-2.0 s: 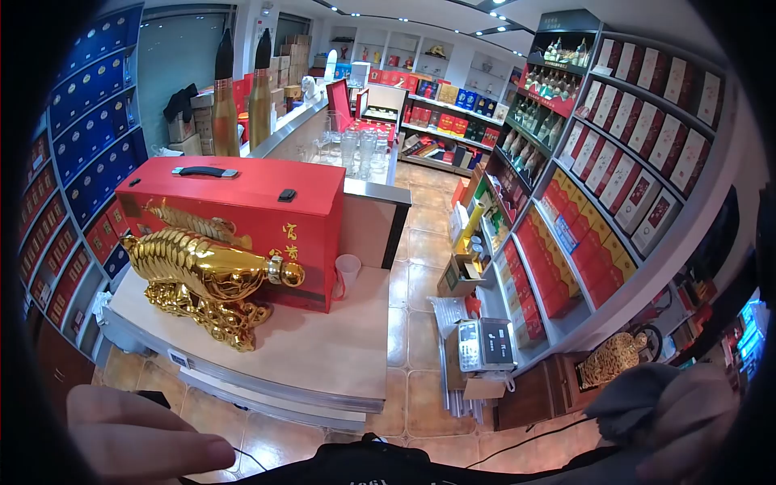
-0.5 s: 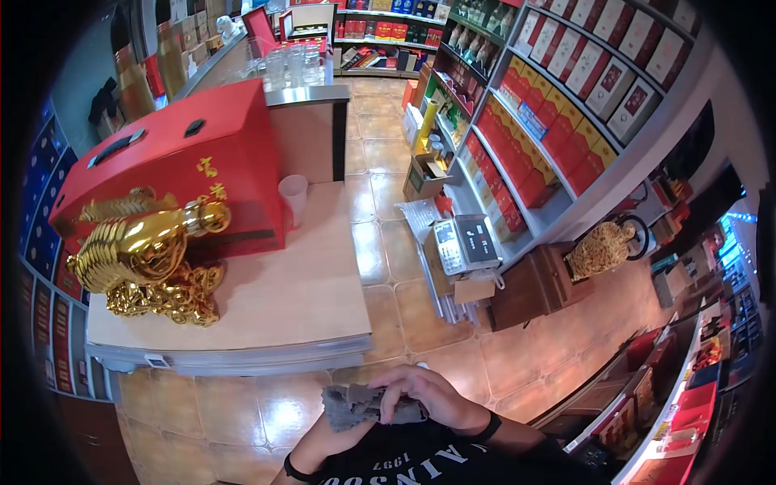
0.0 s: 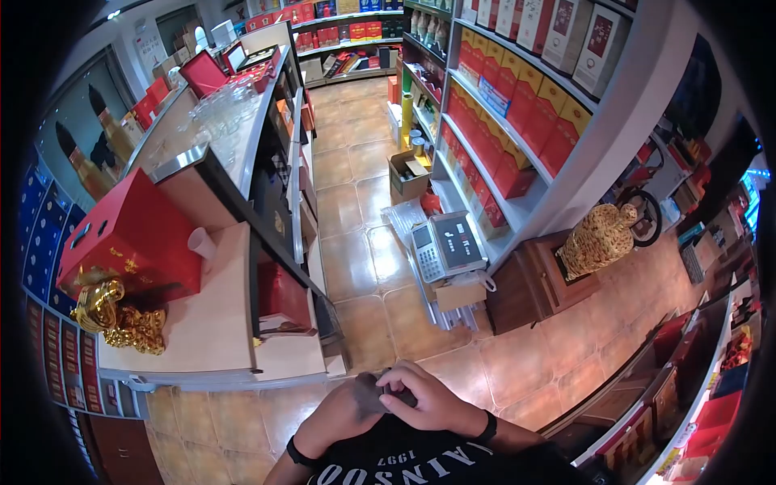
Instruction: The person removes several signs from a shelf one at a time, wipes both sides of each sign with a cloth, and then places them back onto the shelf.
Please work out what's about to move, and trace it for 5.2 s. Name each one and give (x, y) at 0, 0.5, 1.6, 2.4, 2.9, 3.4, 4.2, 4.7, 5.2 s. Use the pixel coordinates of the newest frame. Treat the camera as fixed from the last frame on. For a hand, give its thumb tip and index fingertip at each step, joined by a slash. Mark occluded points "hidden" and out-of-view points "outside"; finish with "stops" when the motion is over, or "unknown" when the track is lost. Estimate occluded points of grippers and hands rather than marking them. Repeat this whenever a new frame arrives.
grey cloth: (370, 394) (424, 344) (349, 171) (333, 92) (336, 67) (373, 53) (415, 51) (410, 54) (414, 42)
left hand: (382, 412)/(386, 396) (419, 358)/(423, 348) (346, 191)/(344, 195) (332, 96)/(331, 100) (335, 67)/(336, 72) (367, 51)/(369, 52) (421, 30)/(427, 26) (426, 31)/(429, 31) (418, 18)/(419, 19)
right hand: (384, 398)/(381, 386) (441, 346)/(443, 333) (351, 157)/(353, 158) (339, 87)/(339, 89) (340, 68)/(339, 68) (375, 54)/(378, 59) (413, 49)/(412, 51) (408, 51)/(412, 56) (412, 41)/(420, 42)

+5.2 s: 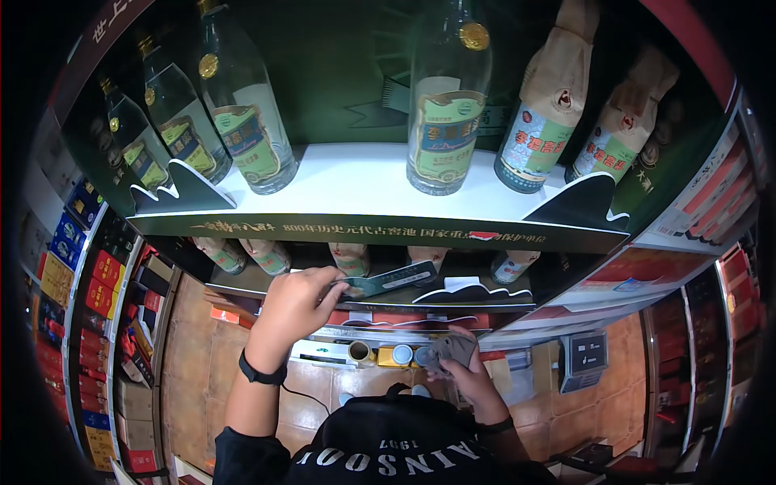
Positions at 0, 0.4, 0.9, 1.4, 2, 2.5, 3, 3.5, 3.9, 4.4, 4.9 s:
grey cloth: (446, 354) (418, 367) (384, 362) (304, 352) (276, 385) (335, 322) (313, 347) (319, 383) (338, 386) (331, 393) (293, 357)
green price sign with bottle picture: (383, 281) (391, 343) (367, 333) (343, 359) (335, 357) (315, 363) (318, 364) (270, 350) (307, 370) (311, 397) (311, 388)
left hand: (344, 289)/(339, 282) (340, 357)/(338, 355) (357, 413)/(356, 369) (335, 407)/(344, 387) (260, 384)/(288, 363) (245, 378)/(288, 358) (251, 374)/(298, 355) (246, 381)/(254, 358) (269, 410)/(277, 381) (286, 373)/(301, 372) (273, 361)/(292, 360)
right hand: (442, 360)/(446, 335) (410, 359)/(407, 342) (371, 339)/(369, 331) (315, 376)/(297, 348) (300, 410)/(269, 405) (344, 345)/(322, 328) (329, 375)/(303, 362) (332, 387)/(312, 377) (320, 376)/(309, 367) (313, 398)/(306, 374) (304, 387)/(274, 366)

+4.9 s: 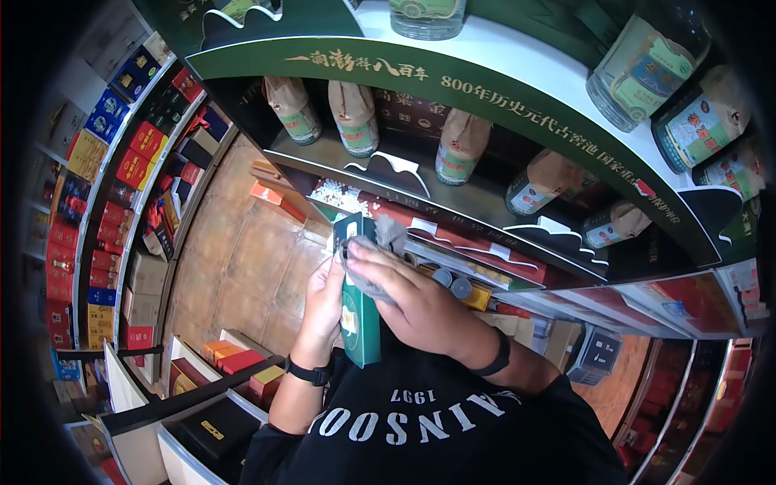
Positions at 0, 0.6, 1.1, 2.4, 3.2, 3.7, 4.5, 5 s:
grey cloth: (380, 257) (386, 221) (340, 353) hidden hidden hidden (511, 353) (505, 345)
green price sign with bottle picture: (358, 295) (324, 284) (298, 277) (368, 260) (338, 234) (427, 296) (502, 195) (501, 202)
left hand: (335, 255)/(358, 258) (321, 269)/(343, 275) (303, 261)/(317, 267) (338, 234)/(357, 228) (318, 225)/(329, 217) (421, 305)/(417, 286) (487, 186)/(486, 175) (486, 189)/(488, 179)
right hand: (378, 298)/(353, 264) (375, 250)/(383, 209) (353, 363)/(327, 355) (391, 254)/(360, 253) (428, 313)/(405, 298) (458, 315)/(456, 303) (522, 328)/(512, 318) (516, 324)/(502, 318)

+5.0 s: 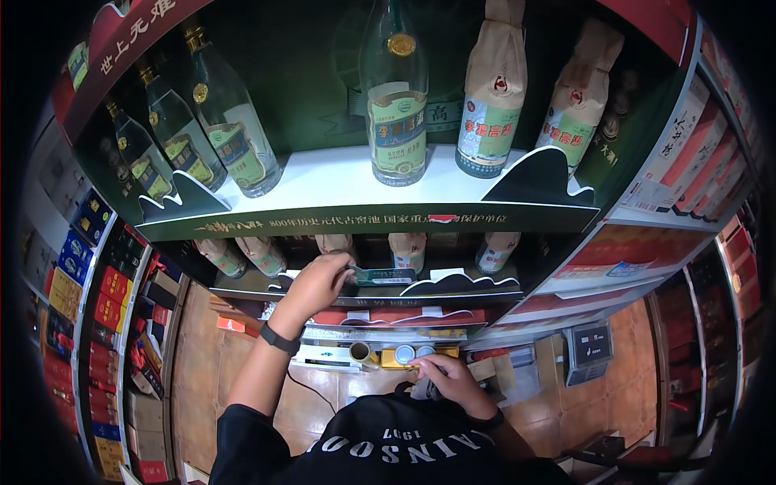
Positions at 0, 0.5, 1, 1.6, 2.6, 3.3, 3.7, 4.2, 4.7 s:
grey cloth: (423, 384) (468, 342) (485, 308) (485, 309) (490, 362) (409, 365) (305, 365) (226, 354) (230, 397)
dark mountain-shaped sign with white back: (458, 286) (458, 286) (449, 286) (451, 278) (469, 326) (393, 349) (303, 384) (269, 384) (241, 384)
left hand: (350, 274)/(349, 266) (353, 279)/(353, 273) (359, 284)/(357, 273) (351, 280)/(354, 274) (351, 279)/(358, 268) (290, 321)/(316, 310) (239, 359)/(281, 357) (226, 377)/(236, 371) (207, 372)/(217, 370)
right hand: (423, 365)/(412, 365) (459, 316)/(459, 309) (465, 281)/(469, 275) (479, 284)/(485, 278) (492, 332)/(493, 327) (407, 345)/(401, 334) (285, 384)/(264, 374) (231, 363)/(223, 343) (242, 403)/(229, 397)

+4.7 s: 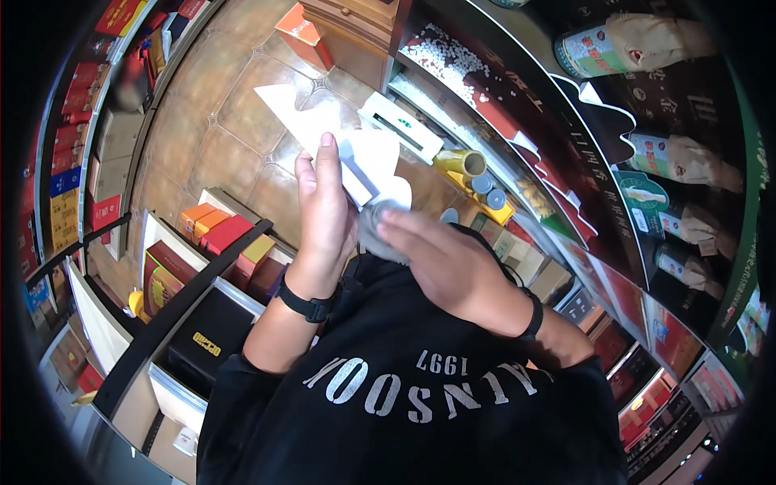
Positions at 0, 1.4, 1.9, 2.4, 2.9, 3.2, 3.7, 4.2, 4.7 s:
grey cloth: (381, 230) (417, 203) (453, 128) (377, 177) (395, 218) (362, 177) (384, 205) (462, 171) (397, 179)
dark mountain-shaped sign with white back: (342, 155) (391, 154) (389, 215) (361, 188) (317, 172) (329, 161) (322, 167) (342, 160) (327, 146)
left hand: (323, 136)/(340, 132) (377, 195)/(407, 160) (386, 218)/(411, 188) (350, 166)/(361, 134) (280, 147)/(336, 141) (301, 153)/(361, 145) (289, 145)/(342, 136) (310, 162)/(336, 147) (321, 168)/(368, 160)
right hand: (412, 256)/(385, 234) (419, 216)/(422, 188) (464, 123)/(480, 99) (395, 209)/(379, 183) (408, 219)/(400, 199) (361, 207)/(365, 177) (370, 190)/(370, 177) (454, 153)/(452, 139) (393, 221)/(363, 185)

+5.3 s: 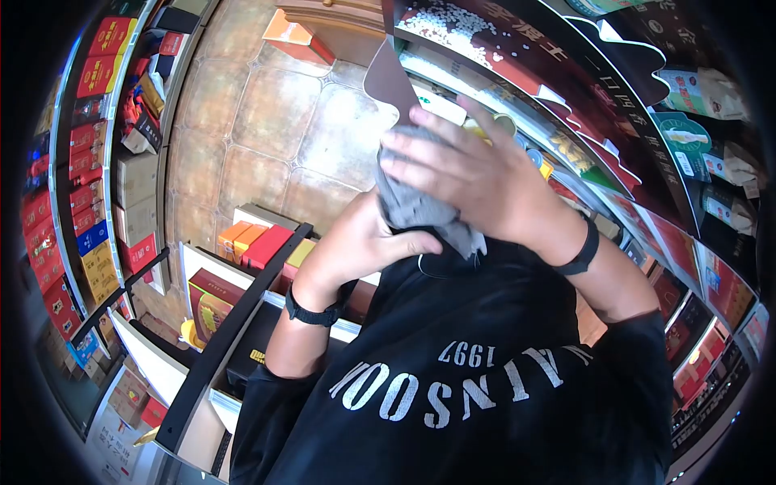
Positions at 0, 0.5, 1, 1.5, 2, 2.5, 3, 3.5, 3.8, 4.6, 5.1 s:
grey cloth: (418, 194) (468, 114) (525, 181) (589, 217) (629, 258) (631, 262) (627, 257) (625, 252) (625, 246) (700, 314) (695, 337)
dark mountain-shaped sign with white back: (398, 115) (421, 161) (537, 130) (688, 199) (692, 203) (693, 201) stops
second dark mountain-shaped sign with white back: (627, 61) (627, 61) (627, 61) (627, 61) (627, 61) (627, 61) (627, 61) (627, 61) (627, 63) (607, 41) (426, 102)
left hand: (437, 246)/(430, 183) (450, 250)/(441, 201) (555, 213)/(595, 180) (720, 247)/(729, 242) (716, 229)/(725, 227) (714, 228)/(723, 226) (721, 226)/(736, 230) (709, 146)/(730, 139) (679, 105)/(703, 91) (668, 37)/(666, 22) (436, 65)/(454, 71)
right hand: (449, 182)/(393, 159) (483, 117)/(475, 102) (546, 195)/(536, 173) (596, 231)/(592, 207) (629, 270)/(632, 252) (632, 275)/(632, 258) (627, 271)/(628, 254) (629, 265)/(627, 248) (629, 261)/(628, 243) (708, 325)/(703, 295) (687, 435)/(702, 407)

